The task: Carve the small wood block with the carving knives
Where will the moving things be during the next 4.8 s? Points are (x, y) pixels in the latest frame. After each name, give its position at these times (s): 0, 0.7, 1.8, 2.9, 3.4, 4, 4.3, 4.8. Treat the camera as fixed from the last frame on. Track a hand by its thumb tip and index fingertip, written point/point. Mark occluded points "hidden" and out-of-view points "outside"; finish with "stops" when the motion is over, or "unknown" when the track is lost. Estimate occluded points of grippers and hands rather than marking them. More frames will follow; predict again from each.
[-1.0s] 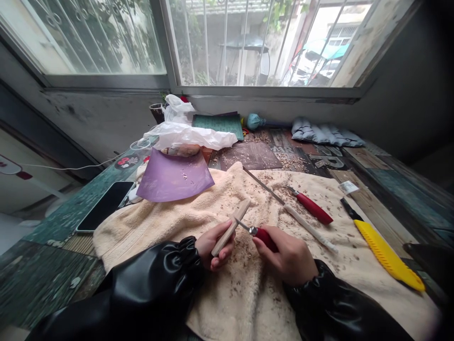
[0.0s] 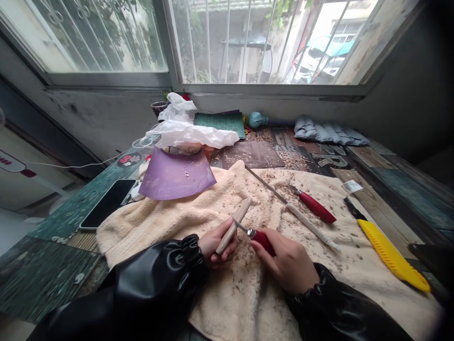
red-handled carving knife: (259, 238) (260, 241) (263, 237) (270, 233) (270, 230) (267, 236) (268, 233) (274, 229)
right hand: (253, 245)/(258, 240) (256, 244)/(263, 245) (256, 241)/(265, 243) (264, 236)/(270, 236) (264, 234)/(271, 234) (261, 241)/(265, 236) (261, 239)/(264, 230) (264, 236)/(269, 231)

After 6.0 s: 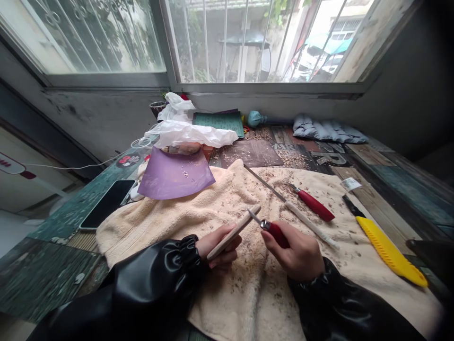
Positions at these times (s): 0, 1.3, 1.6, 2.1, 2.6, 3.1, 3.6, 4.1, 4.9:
red-handled carving knife: (272, 229) (268, 235) (272, 229) (268, 237) (268, 231) (261, 239) (265, 236) (266, 234) (261, 242)
right hand: (263, 235)/(269, 233) (261, 237)/(268, 236) (263, 237)/(268, 235) (262, 239)/(267, 237) (260, 238)/(264, 234) (256, 243)/(260, 238) (256, 242)/(263, 241) (257, 242)/(265, 242) (255, 246)/(263, 244)

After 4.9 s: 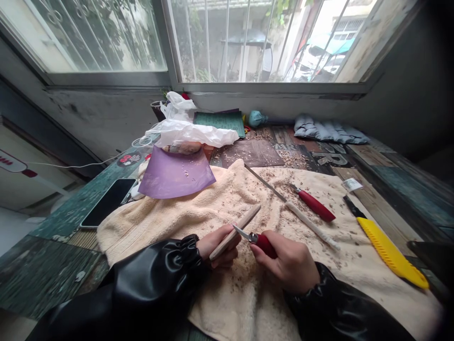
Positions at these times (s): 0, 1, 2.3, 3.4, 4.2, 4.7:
red-handled carving knife: (261, 242) (265, 235) (277, 225) (263, 238) (254, 245) (250, 249)
right hand: (255, 245)/(263, 244) (257, 241)/(267, 241) (267, 230)/(274, 233) (255, 243)/(264, 243) (248, 253)/(255, 248) (243, 256)/(253, 255)

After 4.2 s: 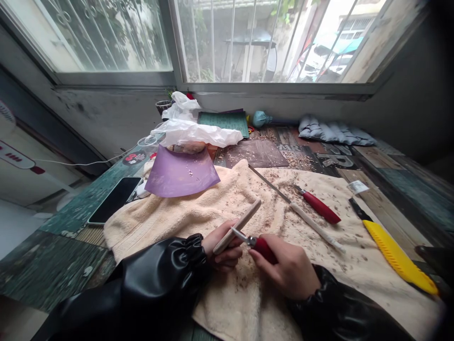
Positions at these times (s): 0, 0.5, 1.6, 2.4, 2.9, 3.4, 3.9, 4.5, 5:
red-handled carving knife: (259, 245) (254, 249) (269, 240) (259, 247) (256, 249) (259, 249) (259, 248) (260, 246) (262, 243)
right hand: (253, 253)/(260, 249) (248, 256)/(258, 255) (262, 244)/(264, 240) (254, 251)/(264, 253) (249, 257)/(261, 260) (252, 255)/(264, 258) (253, 253)/(265, 255) (255, 252)/(266, 252) (257, 248)/(267, 249)

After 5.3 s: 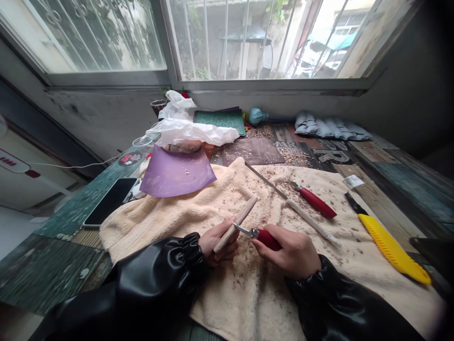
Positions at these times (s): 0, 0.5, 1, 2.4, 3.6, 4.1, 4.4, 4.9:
red-handled carving knife: (262, 237) (263, 234) (275, 224) (266, 236) (262, 239) (264, 238) (260, 243) (264, 239)
left hand: (234, 217)/(229, 243) (234, 218)/(230, 242) (237, 223)/(228, 247) (237, 221)/(228, 247) (234, 217)/(228, 243) (236, 218)/(227, 246) (234, 217)/(226, 250) (237, 220)/(222, 251)
right hand: (255, 242)/(265, 241) (257, 240)/(266, 239) (270, 227)/(276, 225) (259, 241)/(271, 242) (256, 244)/(265, 247) (258, 244)/(268, 249) (255, 250)/(264, 253) (258, 244)/(269, 247)

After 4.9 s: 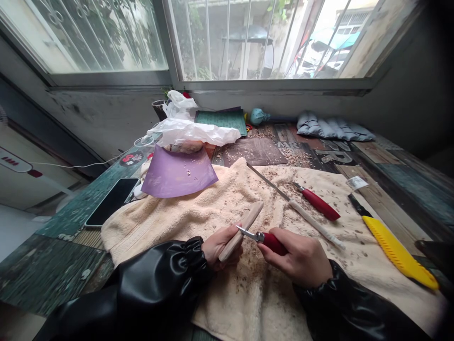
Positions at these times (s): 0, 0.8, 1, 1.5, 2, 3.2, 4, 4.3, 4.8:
red-handled carving knife: (267, 241) (265, 241) (267, 237) (265, 239) (265, 238) (264, 241) (264, 237) (266, 231) (274, 229)
left hand: (239, 221)/(225, 252) (236, 220)/(232, 248) (238, 225)/(231, 250) (236, 221)/(232, 247) (238, 225)/(232, 250) (237, 221)/(232, 246) (238, 224)/(229, 247) (237, 221)/(229, 245) (236, 221)/(228, 243)
right hand: (260, 246)/(272, 248) (257, 248)/(268, 250) (265, 235)/(276, 238) (258, 245)/(266, 246) (258, 243)/(272, 248) (258, 245)/(266, 248) (255, 242)/(264, 244) (264, 231)/(271, 233) (264, 234)/(271, 237)

